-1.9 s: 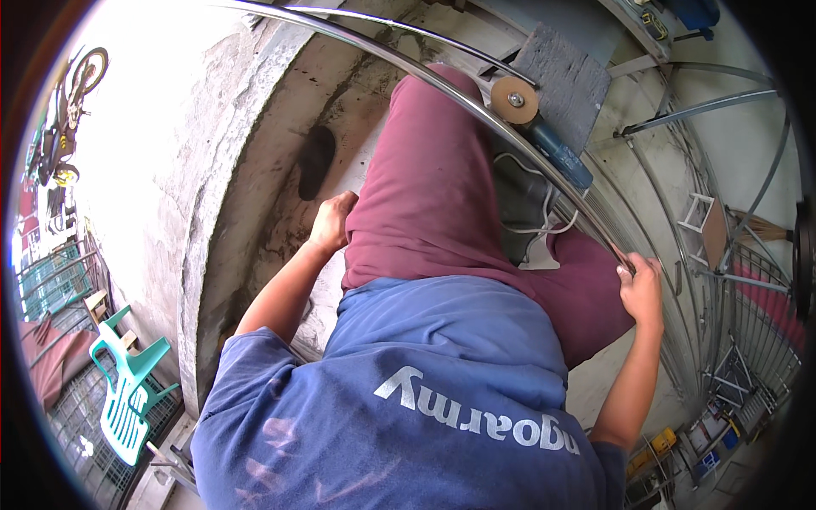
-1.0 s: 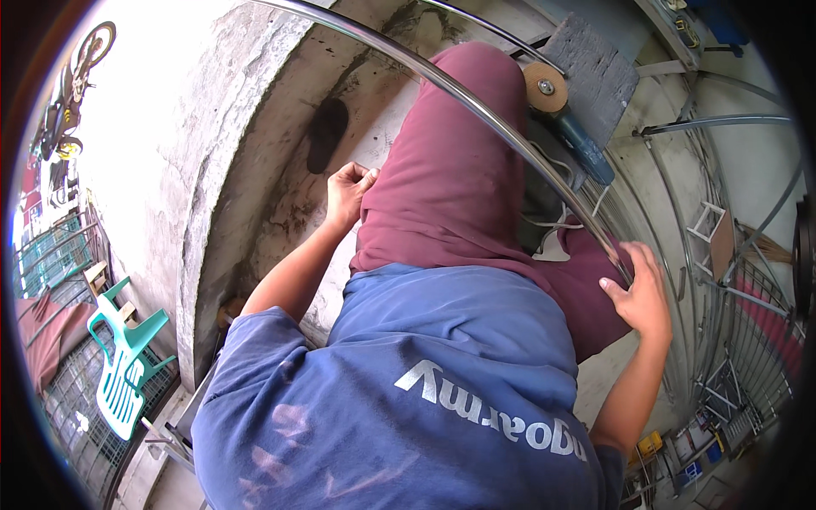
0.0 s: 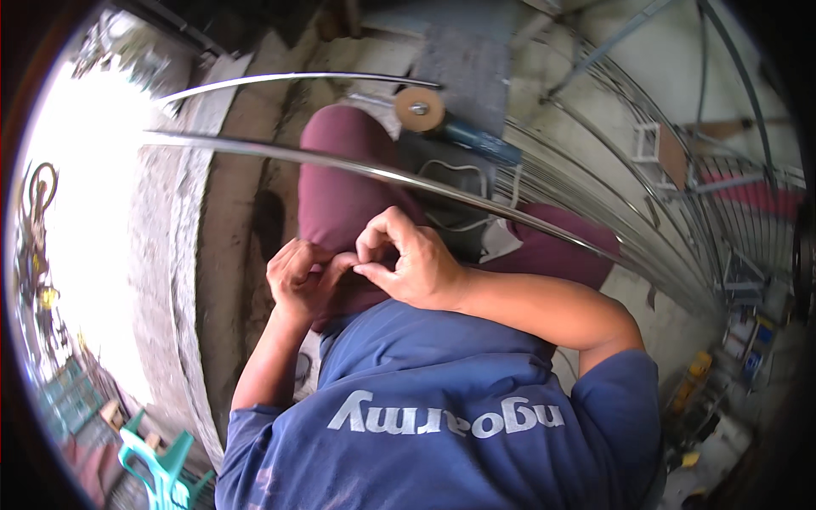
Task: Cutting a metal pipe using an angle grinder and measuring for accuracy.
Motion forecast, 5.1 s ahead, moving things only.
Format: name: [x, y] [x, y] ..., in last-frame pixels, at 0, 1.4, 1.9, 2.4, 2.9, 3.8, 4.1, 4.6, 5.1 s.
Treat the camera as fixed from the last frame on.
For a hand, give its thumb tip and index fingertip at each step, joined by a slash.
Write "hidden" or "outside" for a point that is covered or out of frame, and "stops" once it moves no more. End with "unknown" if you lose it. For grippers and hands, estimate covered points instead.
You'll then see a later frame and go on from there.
long stainless steel pipe: [414, 182] [502, 227] [463, 218] [450, 218] [433, 208] [569, 189] [588, 183] [562, 109] [493, 112]
left hand: [352, 257]/[328, 262] [430, 234]/[419, 236] [447, 242]/[428, 239] [433, 239]/[437, 233] [386, 247]/[369, 232] unknown
right hand: [360, 267]/[370, 241] [451, 232]/[447, 216] [476, 227]/[476, 217] [469, 233]/[475, 220] [518, 242]/[506, 223] [661, 221]/[651, 235] [659, 230]/[654, 226] [664, 200]/[647, 184] [604, 160]/[591, 164]

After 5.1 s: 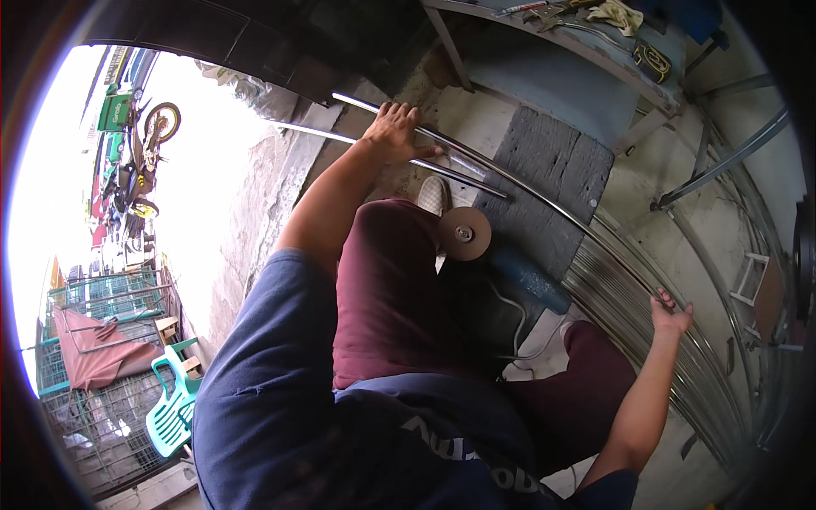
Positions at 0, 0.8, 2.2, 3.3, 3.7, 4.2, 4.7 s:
long stainless steel pipe: [580, 224] [553, 204] [584, 290] [571, 215] [588, 224] [605, 239] [594, 249]
shorter stainless steel pipe: [414, 161] [414, 161] [384, 164] [476, 160] [508, 171] [523, 182] [508, 199]
blue angle grinder: [507, 264] [507, 264] [507, 264] [507, 264] [507, 264] [507, 264] [528, 271]
left hand: [440, 152]/[417, 115] [416, 130]/[393, 112] [495, 230]/[514, 213] [425, 129]/[430, 117] [403, 125]/[413, 99] [454, 160]/[477, 128] [448, 149]/[456, 144]
right hand: [690, 303]/[674, 305] [670, 276]/[661, 284] [581, 302]/[610, 292] [607, 266]/[612, 253] [594, 322]/[613, 311] [544, 315]/[540, 293] [521, 298]/[528, 282]

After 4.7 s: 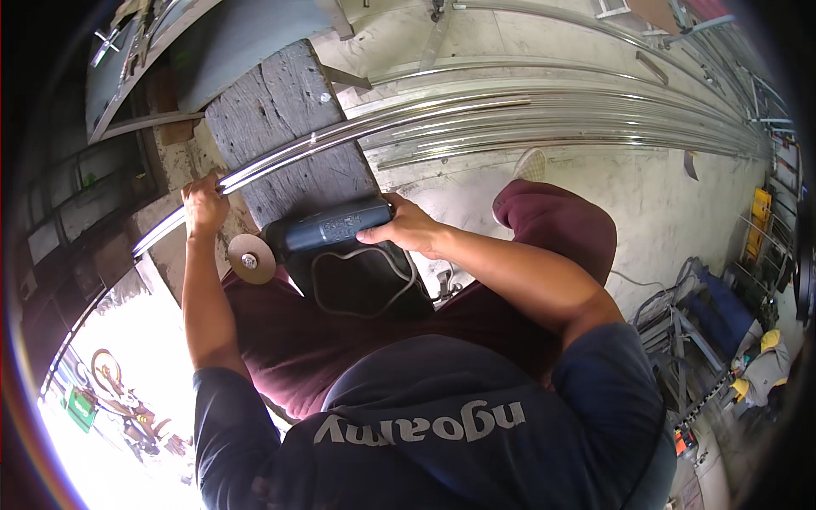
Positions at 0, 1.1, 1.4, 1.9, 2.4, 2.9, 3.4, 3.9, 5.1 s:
long stainless steel pipe: [408, 108] [401, 113] [404, 121] [422, 114] [427, 104] [422, 96] [342, 108] [406, 83] [383, 103]
shorter stainless steel pipe: [312, 148] [306, 157] [304, 164] [297, 162] [293, 154] [277, 151] [248, 157] [405, 71] [288, 137]
blue angle grinder: [312, 233] [302, 222] [312, 217] [367, 196] [369, 198] [377, 196] [385, 190] [392, 181] [392, 185]
left hand: [217, 189]/[218, 178] [218, 193]/[216, 188] [213, 200]/[213, 193] [208, 202]/[209, 192] [197, 199]/[195, 190] [186, 202]/[187, 193] [189, 195]/[185, 184] [211, 174]/[207, 173] [241, 170]/[244, 165]
right hand: [357, 239]/[363, 209] [347, 233]/[340, 211] [357, 228]/[363, 205] [418, 209]/[433, 189] [419, 211]/[435, 183] [426, 206]/[429, 185] [435, 197]/[460, 106] [446, 187]/[456, 148] [534, 89]/[544, 38]

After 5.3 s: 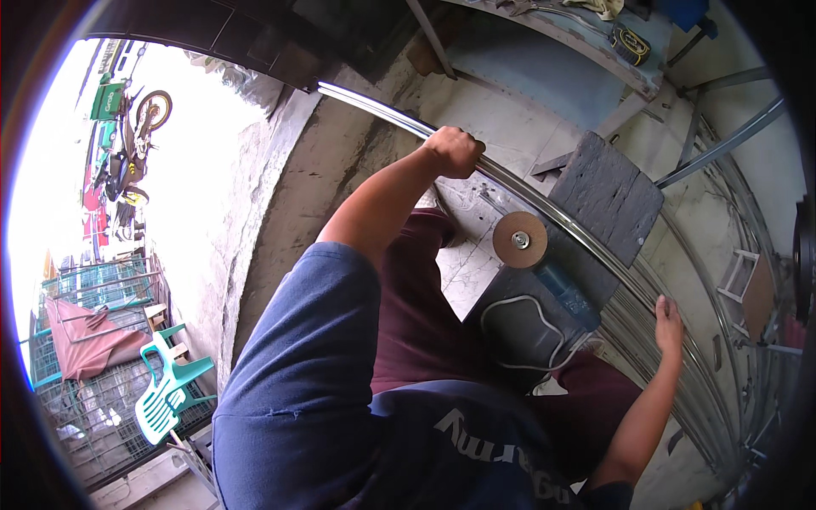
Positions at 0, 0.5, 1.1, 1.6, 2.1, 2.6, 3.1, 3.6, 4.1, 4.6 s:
long stainless steel pipe: [580, 233] [571, 238] [572, 238] [569, 234] [591, 244] [615, 273] [600, 276] [590, 291] [586, 257] [595, 266]
shorter stainless steel pipe: [497, 177] [492, 183] [492, 184] [490, 184] [496, 177] [527, 205] [525, 216] [516, 220] [511, 201] [512, 197]
blue angle grinder: [551, 278] [551, 278] [551, 278] [551, 278] [542, 261] [587, 395] [554, 327] [561, 334] [564, 329] [567, 323]
left hand: [467, 158]/[470, 154] [442, 156]/[445, 150] [432, 154]/[439, 147] [431, 146]/[435, 138] [422, 138]/[432, 108] [508, 178]/[526, 122] [499, 195]/[508, 180] [497, 187]/[506, 188] [479, 174]/[493, 163] [491, 182]/[514, 165]
right hand: [659, 295]/[669, 295] [639, 296]/[641, 309] [631, 299]/[643, 318] [625, 305]/[639, 311] [538, 286]/[556, 265] [563, 402]/[578, 383] [541, 354]/[546, 322] [548, 366]/[555, 335] [545, 355]/[546, 332] [543, 348]/[547, 328]

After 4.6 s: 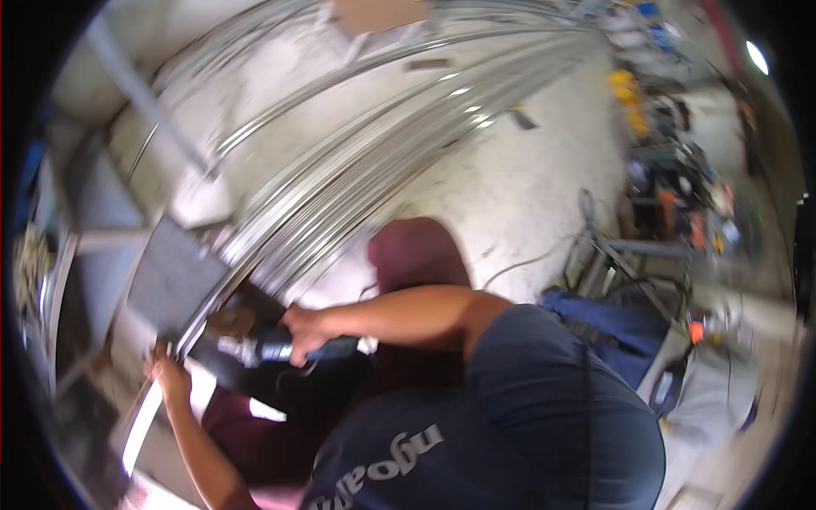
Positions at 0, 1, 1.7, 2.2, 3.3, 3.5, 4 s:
long stainless steel pipe: [261, 246] [254, 216] [291, 188] [306, 186] [338, 159] [339, 156] [442, 104]
shorter stainless steel pipe: [185, 342] [167, 333] [158, 336] [127, 390] hidden hidden [110, 373]
blue angle grinder: [270, 343] [295, 325] [289, 344] [298, 337] stops
left hand: [172, 363]/[158, 337] [166, 331]/[160, 310] [160, 330]/[159, 311] [130, 388]/[119, 384] unknown
right hand: [300, 363]/[289, 345] [329, 334]/[303, 304] [316, 316]/[309, 282] [370, 129]/[369, 139] [415, 154]/[392, 193] [419, 173]/[398, 215] [510, 71]/[473, 72]

